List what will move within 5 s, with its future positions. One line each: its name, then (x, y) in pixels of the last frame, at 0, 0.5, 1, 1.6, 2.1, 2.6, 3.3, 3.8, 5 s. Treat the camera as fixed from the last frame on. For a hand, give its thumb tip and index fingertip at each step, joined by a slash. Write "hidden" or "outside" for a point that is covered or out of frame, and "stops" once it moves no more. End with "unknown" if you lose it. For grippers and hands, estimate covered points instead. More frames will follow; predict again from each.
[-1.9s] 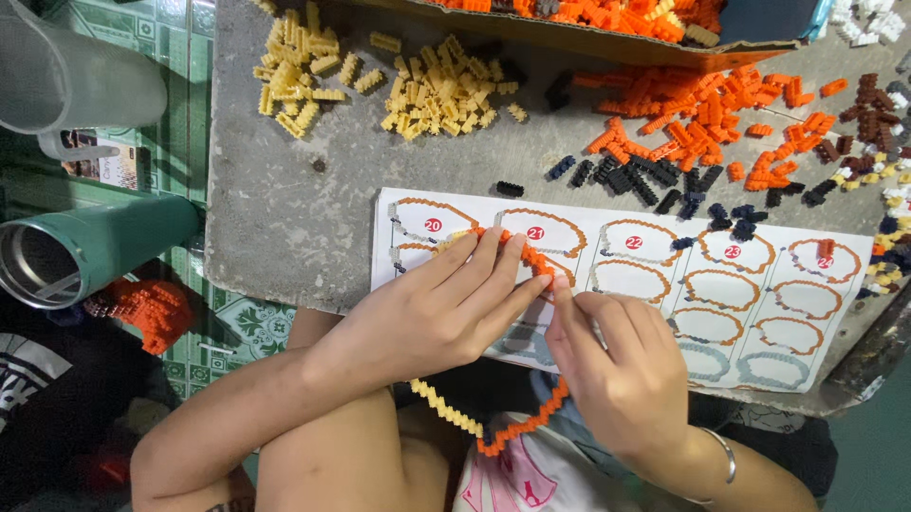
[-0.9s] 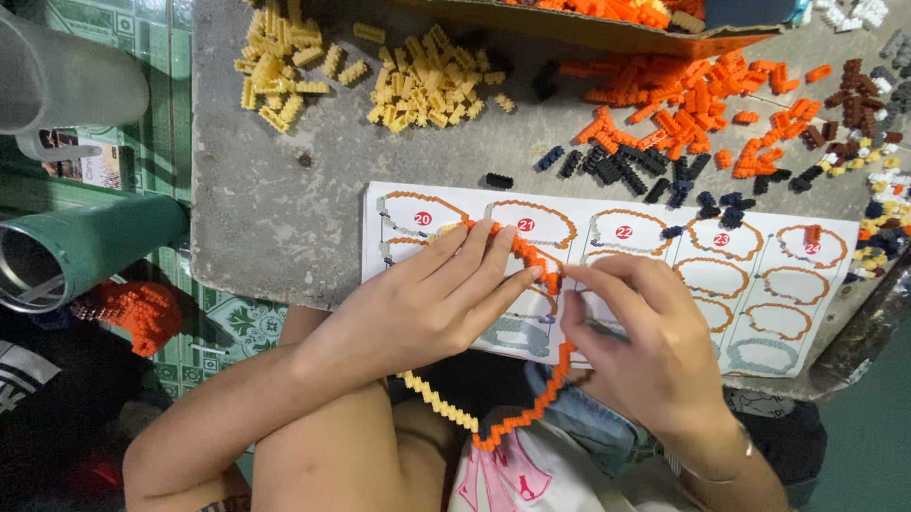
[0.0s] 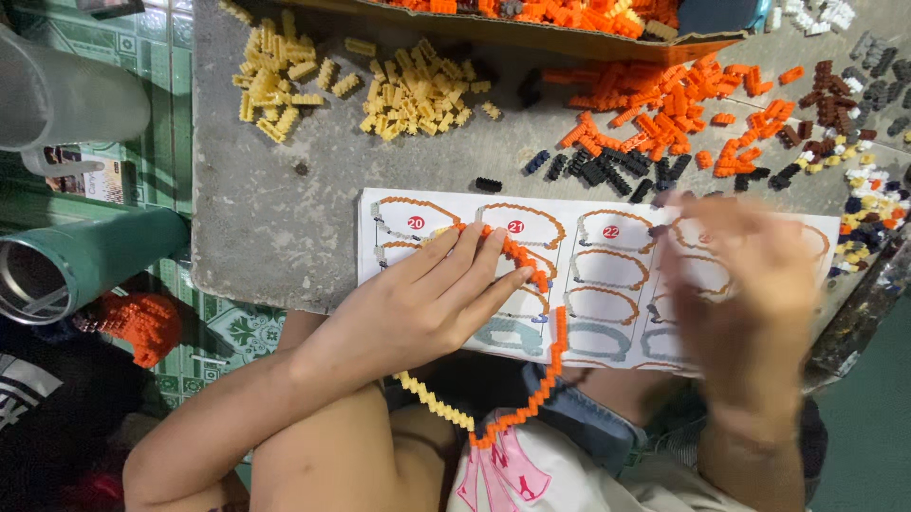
orange and yellow brick ring: (477, 333) (476, 328) (474, 314) (474, 313) (469, 318) (547, 317) stops
small orange brick: (703, 159) (709, 167) (639, 208) (557, 255) hidden hidden hidden hidden hidden
left hand: (485, 290)/(522, 268) (481, 281)/(516, 261) (486, 280)/(517, 242) (493, 282)/(529, 250) (492, 282)/(520, 248) (492, 272)/(514, 251) (481, 271)/(517, 242) stops
right hand: (672, 227)/(675, 204) (711, 165)/(725, 167) (596, 275)/(581, 255) (564, 270)/(557, 251) (525, 307)/(517, 295) (559, 282)/(553, 268) (547, 252)/(550, 258) (546, 250)/(544, 251) (548, 250)/(546, 248)

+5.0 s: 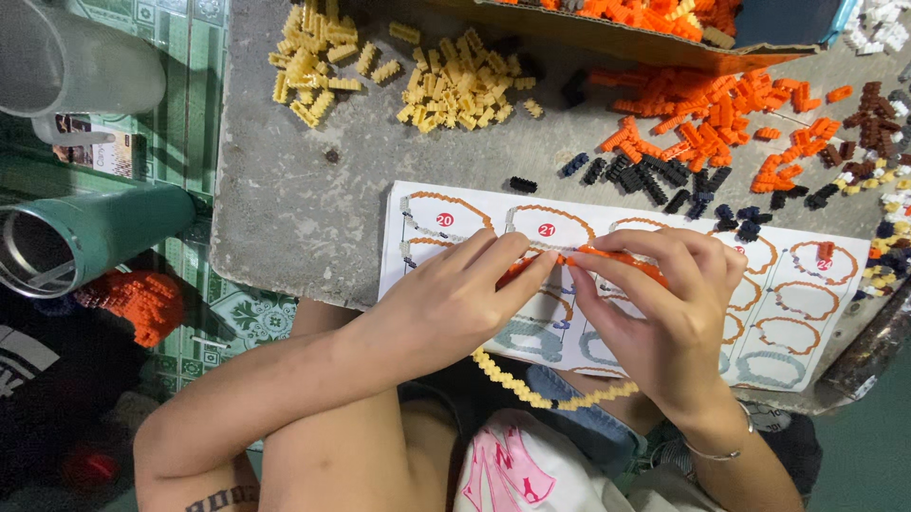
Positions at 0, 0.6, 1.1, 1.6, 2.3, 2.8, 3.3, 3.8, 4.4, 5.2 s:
orange and yellow brick ring: (569, 327) (570, 327) (571, 327) (568, 329) (587, 329) (591, 327) (590, 310) (595, 303) (584, 304) (587, 305)
left hand: (505, 277)/(546, 247) (504, 276)/(545, 249) (508, 275)/(545, 249) (503, 280)/(535, 256) (504, 262)/(548, 251) (550, 273)/(563, 251) (533, 242)/(553, 235) (534, 258)/(540, 229) (524, 248)/(525, 234) (551, 240)/(550, 229)
right hand: (576, 256)/(577, 256) (572, 257)/(575, 263) (573, 252)/(578, 270) (565, 258)/(570, 272) (709, 283)/(712, 265) (614, 272)/(624, 243) (622, 246)/(625, 234) (708, 263)/(713, 244) (657, 264)/(666, 243) (591, 249)/(603, 217)

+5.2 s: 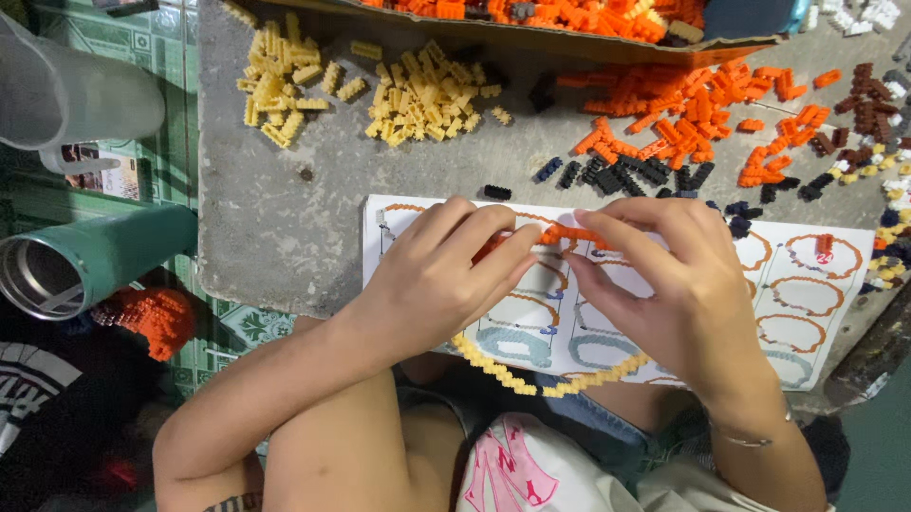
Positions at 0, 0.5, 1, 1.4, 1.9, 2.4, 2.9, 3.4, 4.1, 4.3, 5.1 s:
orange and yellow brick ring: (567, 310) (565, 309) (564, 309) (560, 307) (559, 307) (559, 308) (558, 309) (563, 312) (562, 328) (556, 329) (562, 374)
left hand: (527, 245)/(524, 234) (476, 239)/(486, 216) (460, 226)/(489, 218) (539, 241)/(533, 233) (519, 221)/(526, 234) (519, 221)/(527, 232) (523, 228)/(532, 228) (535, 241)/(533, 238) (495, 260)/(543, 245) (499, 299)/(489, 238) (458, 386)/(452, 357)
right hand: (572, 251)/(580, 219) (786, 275)/(758, 245) (725, 291)/(694, 244) (576, 234)/(576, 216) (575, 235)/(573, 220) (573, 237)/(574, 225) (567, 238)/(571, 227) (567, 237)/(574, 243) (640, 302)/(632, 281) (638, 327)/(683, 296) (672, 385)/(668, 360)

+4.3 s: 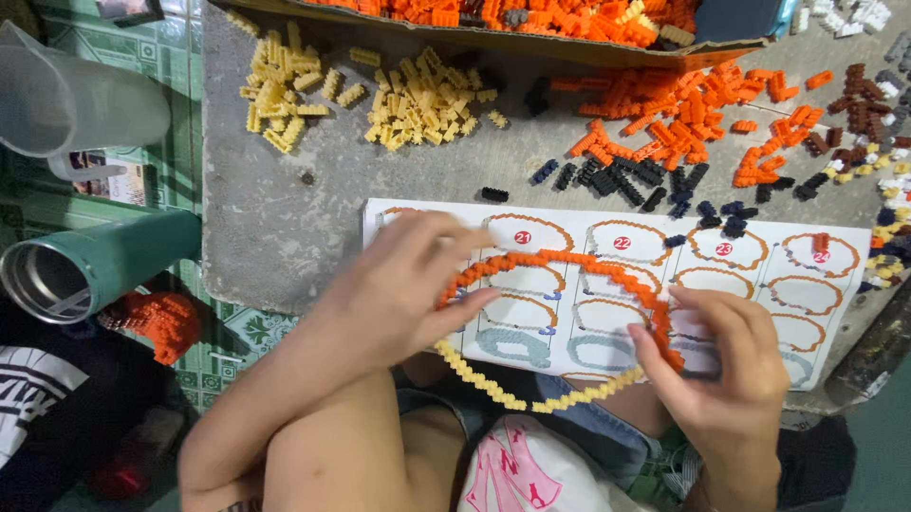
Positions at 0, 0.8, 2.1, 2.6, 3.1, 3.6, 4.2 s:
orange and yellow brick ring: (555, 330) (562, 375) (592, 351) (593, 347) (595, 363) (592, 365) (600, 398)
left hand: (499, 300)/(488, 239) (458, 386)/(452, 358) (467, 351)/(481, 328) (468, 358)/(482, 321) (460, 361)/(482, 333) (466, 358)/(479, 343) (462, 375)/(490, 371)
right hand: (638, 327)/(682, 296) (673, 386)/(669, 360) (700, 355)/(699, 341) (701, 350)/(703, 335) (699, 383)/(703, 373) (695, 400)/(700, 382) (703, 439)/(705, 427)

